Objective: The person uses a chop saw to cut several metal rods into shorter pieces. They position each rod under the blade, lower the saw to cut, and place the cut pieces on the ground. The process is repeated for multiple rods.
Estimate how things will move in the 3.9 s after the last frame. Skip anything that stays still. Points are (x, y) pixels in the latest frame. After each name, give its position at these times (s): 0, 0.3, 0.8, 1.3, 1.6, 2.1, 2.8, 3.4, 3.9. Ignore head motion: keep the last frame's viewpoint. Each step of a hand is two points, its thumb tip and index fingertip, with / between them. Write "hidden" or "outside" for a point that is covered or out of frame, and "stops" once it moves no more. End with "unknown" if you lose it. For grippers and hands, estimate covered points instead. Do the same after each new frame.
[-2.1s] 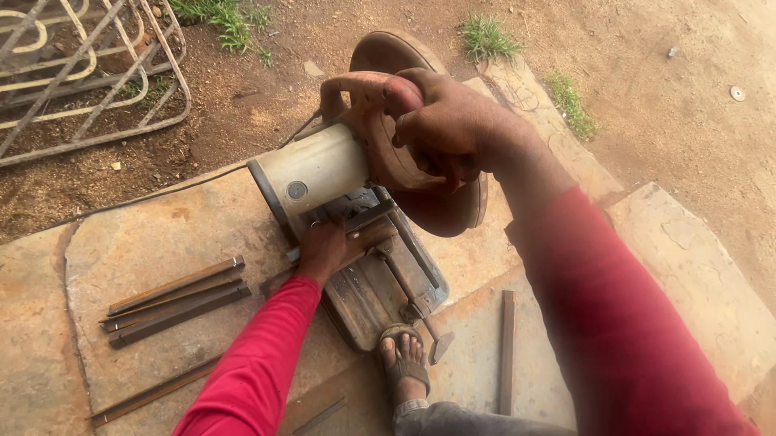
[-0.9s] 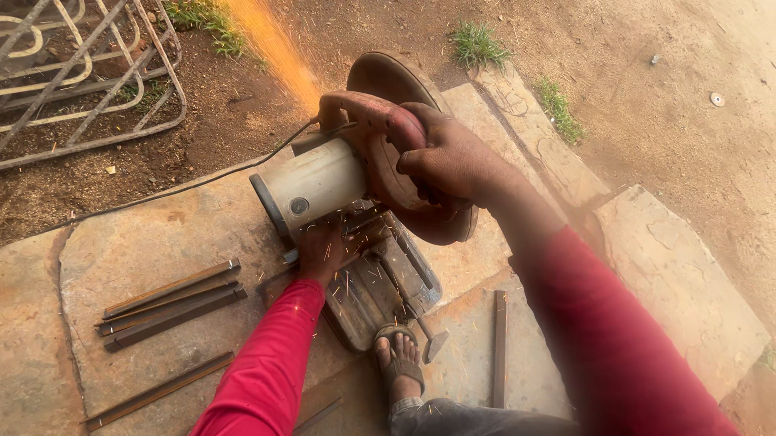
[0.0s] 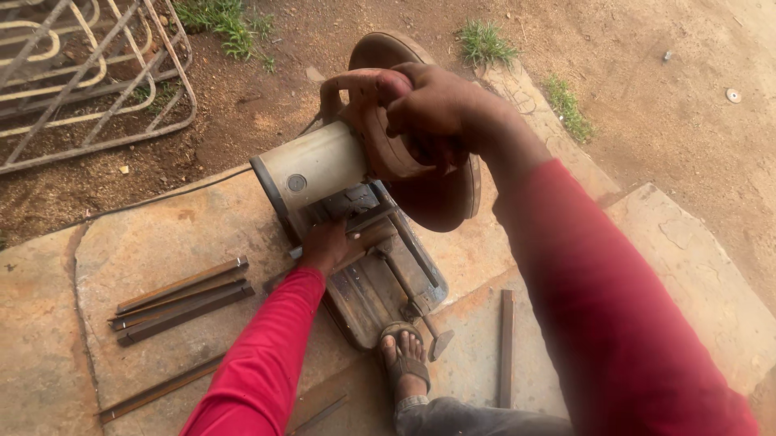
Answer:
chop saw with red handle: (376, 143) (372, 135) (371, 138) (369, 142) (372, 144) (374, 145) (381, 165) stops
rusty angle iron rod: (346, 228) (331, 249) (329, 292) (328, 258) (329, 258) (348, 240) stops
left hand: (351, 231)/(345, 220) (339, 260)/(328, 241) (338, 288)/(341, 275) (343, 244)/(344, 248) (328, 258)/(324, 248) (343, 240)/(346, 218) (346, 240)/(345, 238) stops
right hand: (398, 125)/(385, 87) (385, 99)/(374, 77) (391, 110)/(375, 86) (390, 110)/(378, 88) (385, 113)/(373, 93) (387, 119)/(376, 101) (407, 158)/(394, 106) (409, 159)/(400, 122) (409, 162)/(416, 173)

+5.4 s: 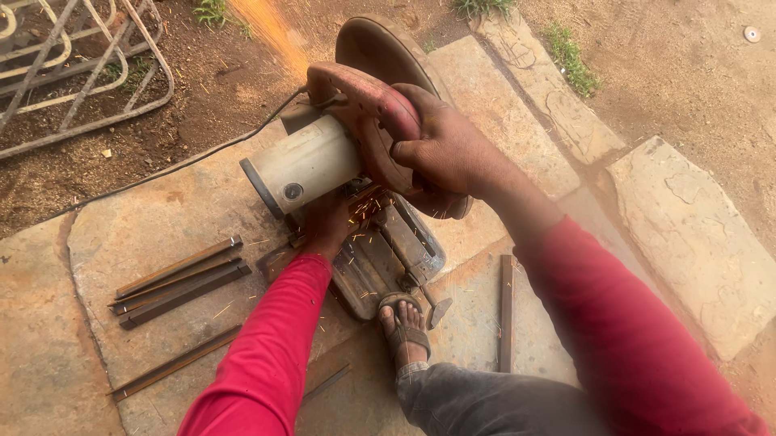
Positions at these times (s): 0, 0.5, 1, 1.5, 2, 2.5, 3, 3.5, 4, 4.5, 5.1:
chop saw with red handle: (367, 139) (370, 145) (356, 105) (349, 105) (356, 116) (361, 127) (362, 130) (362, 133) (358, 127) (343, 112) (345, 112)
rusty angle iron rod: (341, 214) (342, 214) (344, 208) (343, 210) (342, 209) (340, 209) (340, 209) (339, 210) (341, 208) (232, 273) (189, 301)
left hand: (339, 194)/(339, 186) (344, 206)/(339, 198) (341, 211)/(340, 195) (341, 216)/(337, 194) (348, 213)/(349, 199) (343, 211)/(343, 199) (351, 216)/(344, 201) (348, 214)/(344, 203) (347, 211)/(343, 202) (241, 262)/(245, 256) (205, 353)/(202, 332)
right hand: (400, 152)/(391, 85) (402, 161)/(394, 95) (362, 68)/(351, 39) (355, 68)/(347, 44) (370, 86)/(357, 47) (388, 123)/(374, 59) (393, 134)/(384, 68) (394, 142)/(388, 77) (390, 131)/(383, 67) (375, 66)/(367, 47) (383, 65)/(373, 48)

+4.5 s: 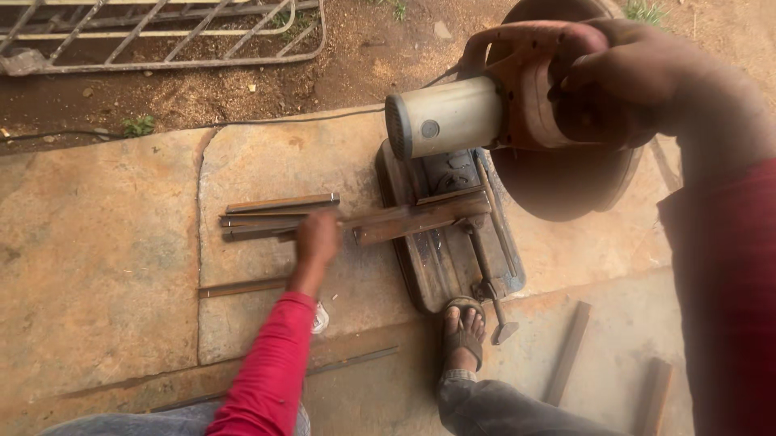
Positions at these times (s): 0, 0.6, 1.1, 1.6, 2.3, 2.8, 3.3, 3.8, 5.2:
chop saw with red handle: (513, 113) (511, 113) (508, 112) (512, 114) (525, 112) (536, 115) (535, 117) (535, 120) (543, 140)
rusty angle iron rod: (325, 228) (284, 239) stops
rusty angle iron rod: (257, 286) (255, 286) (258, 285) (340, 246) (439, 211) (445, 209) (451, 203) stops
left hand: (337, 221)/(342, 217) (278, 289)/(282, 270) (271, 285)/(276, 273) (359, 229)/(367, 218) (414, 214)/(417, 207) (416, 214)/(421, 205) (412, 207)/(418, 190) (424, 226)/(421, 214) (432, 216)/(433, 207)
right hand: (572, 76)/(563, 57) (576, 78)/(566, 59) (571, 80)/(561, 67) (574, 79)/(570, 53) (562, 83)/(558, 69) (565, 88)/(557, 73) (563, 79)/(564, 36) (557, 75)/(550, 50) (569, 134)/(575, 75)

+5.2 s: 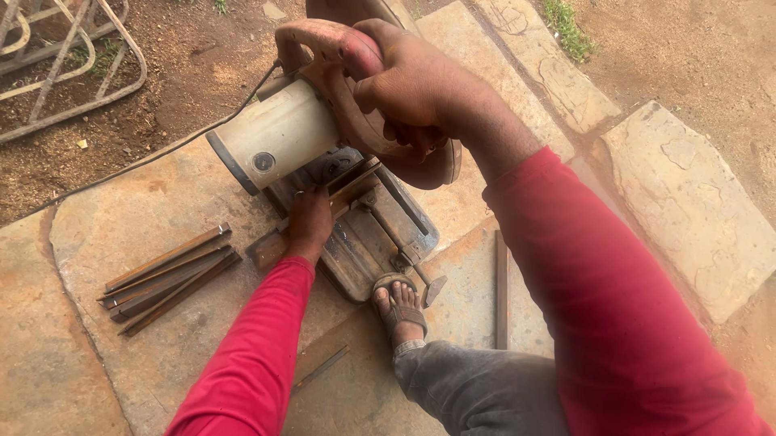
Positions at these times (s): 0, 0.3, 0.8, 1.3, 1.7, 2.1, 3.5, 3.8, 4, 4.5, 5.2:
chop saw with red handle: (346, 109) (346, 107) (352, 116) (357, 121) (334, 111) (335, 111) (310, 67) (314, 75) (315, 75) (317, 79) (318, 87)
rusty angle iron rod: (332, 193) (331, 193) (333, 202) (333, 201) (323, 194) (324, 193) (319, 174) stops
left hand: (326, 205)/(323, 196) (325, 202)/(324, 192) (346, 202)/(333, 178) (351, 208)/(335, 179) (334, 201)/(320, 184) (332, 199)/(322, 186) (326, 183)/(311, 176) (329, 184)/(313, 173) (326, 182)/(313, 169) (324, 184)/(313, 164) (323, 185)/(312, 171)
right hand: (360, 97)/(349, 35) (364, 99)/(359, 38) (363, 111)/(366, 38) (362, 118)/(366, 35) (367, 122)/(359, 44) (372, 125)/(361, 53) (330, 47)/outside (342, 68)/(326, 0) (343, 69)/outside (348, 79)/(334, 2) (351, 89)/(337, 15)

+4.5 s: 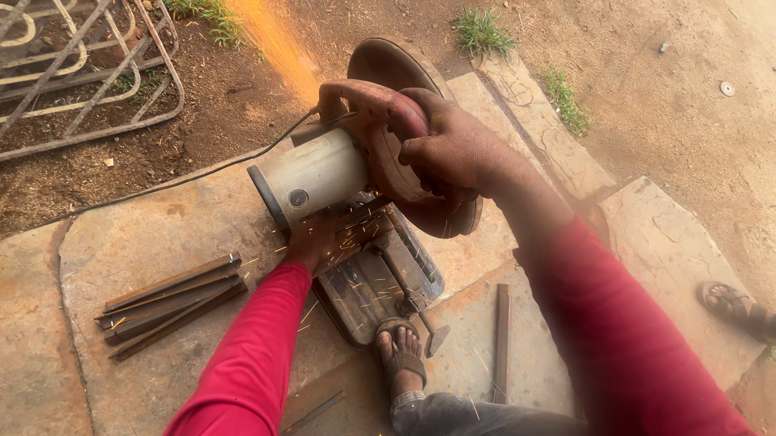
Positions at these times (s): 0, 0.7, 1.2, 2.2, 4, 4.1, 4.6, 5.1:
chop saw with red handle: (375, 153) (376, 160) (375, 141) (372, 143) (403, 159) (390, 147) (367, 162) (368, 156)
rusty angle iron rod: (341, 225) (342, 227) (328, 242) (319, 251) (361, 236) (348, 226) (339, 231) (340, 230)
left hand: (345, 234)/(335, 213) (344, 235)/(334, 220) (334, 255)/(322, 231) (340, 227)/(346, 226) (351, 229)/(354, 219) (324, 230)/(327, 221) (322, 232)/(322, 233) (330, 230)/(326, 229)
right hand: (405, 157)/(397, 90) (408, 166)/(399, 101) (400, 122)/(387, 74) (393, 123)/(377, 76) (380, 121)/(375, 66) (379, 116)/(374, 68) (389, 153)/(395, 158) (390, 145)/(404, 169)

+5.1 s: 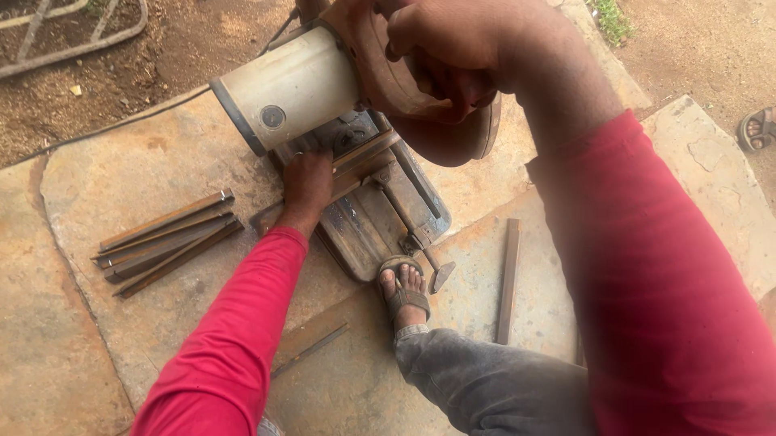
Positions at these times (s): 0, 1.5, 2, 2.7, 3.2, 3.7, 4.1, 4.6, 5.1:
chop saw with red handle: (366, 61) (386, 85) (380, 88) (356, 22) (360, 35) (369, 49) (376, 57) (376, 64) (360, 34)
left hand: (329, 165)/(325, 164) (328, 149)/(325, 145) (327, 151)/(326, 148) (336, 170)/(335, 166) (347, 162)/(348, 139) (346, 162)/(347, 140) (351, 165)/(348, 141) stops
right hand: (396, 43)/(415, 79) (425, 101)/(419, 1) (422, 107)/(418, 11) outside (393, 4)/outside (409, 45)/outside (421, 68)/outside (423, 83)/outside (396, 9)/outside

